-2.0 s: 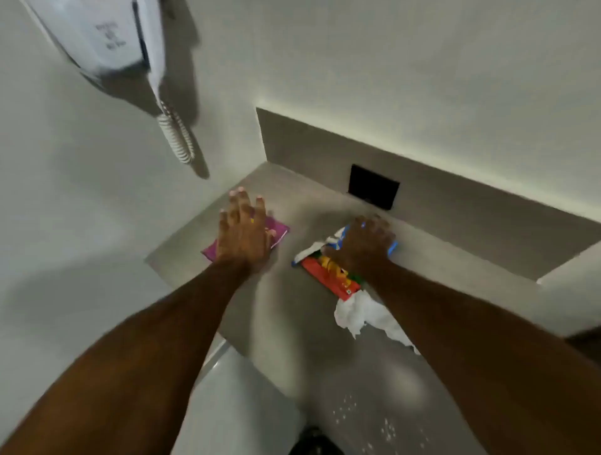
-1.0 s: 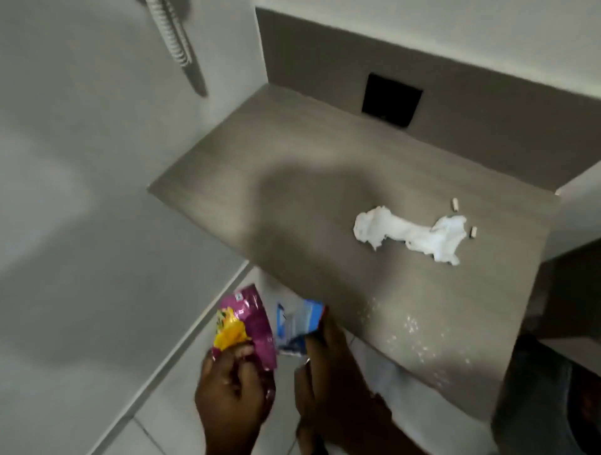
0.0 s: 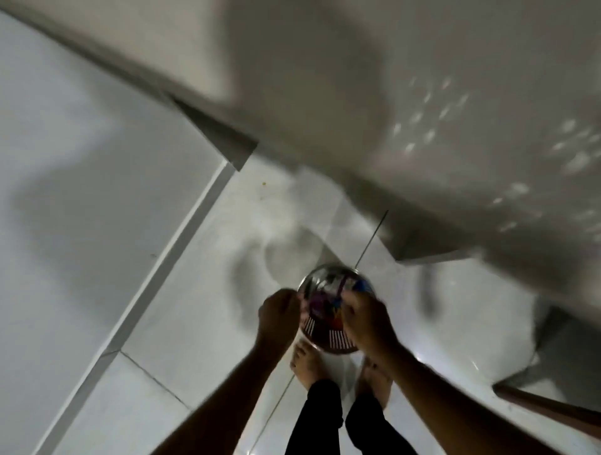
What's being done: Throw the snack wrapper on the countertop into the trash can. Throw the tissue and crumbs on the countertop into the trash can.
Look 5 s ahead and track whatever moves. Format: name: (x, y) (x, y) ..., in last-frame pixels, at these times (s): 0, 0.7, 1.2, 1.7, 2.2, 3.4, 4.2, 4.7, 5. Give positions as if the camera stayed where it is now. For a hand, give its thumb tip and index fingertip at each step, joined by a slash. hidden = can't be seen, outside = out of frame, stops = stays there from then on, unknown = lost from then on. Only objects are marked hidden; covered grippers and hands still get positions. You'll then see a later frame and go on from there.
white tissue: hidden outside (396, 185) (336, 310) (328, 283) stops
left hand: (298, 302)/(305, 308) outside unknown
right hand: (347, 305)/(342, 300) outside unknown

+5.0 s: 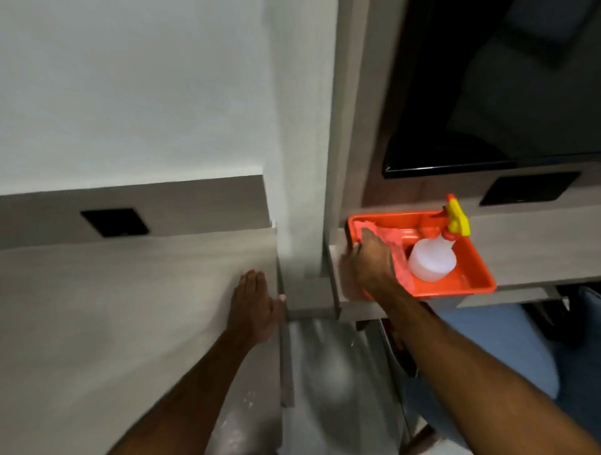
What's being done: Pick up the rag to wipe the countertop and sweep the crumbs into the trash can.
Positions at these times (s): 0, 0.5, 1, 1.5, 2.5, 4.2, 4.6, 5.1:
red rag: (393, 251) (372, 245) (285, 404) outside outside outside outside outside
left hand: (282, 297)/(258, 273) (282, 304)/(260, 273) outside outside outside outside outside outside
right hand: (360, 247)/(362, 237) (377, 244)/(381, 238) (293, 412)/(304, 405) outside (260, 409)/(260, 417) outside outside outside

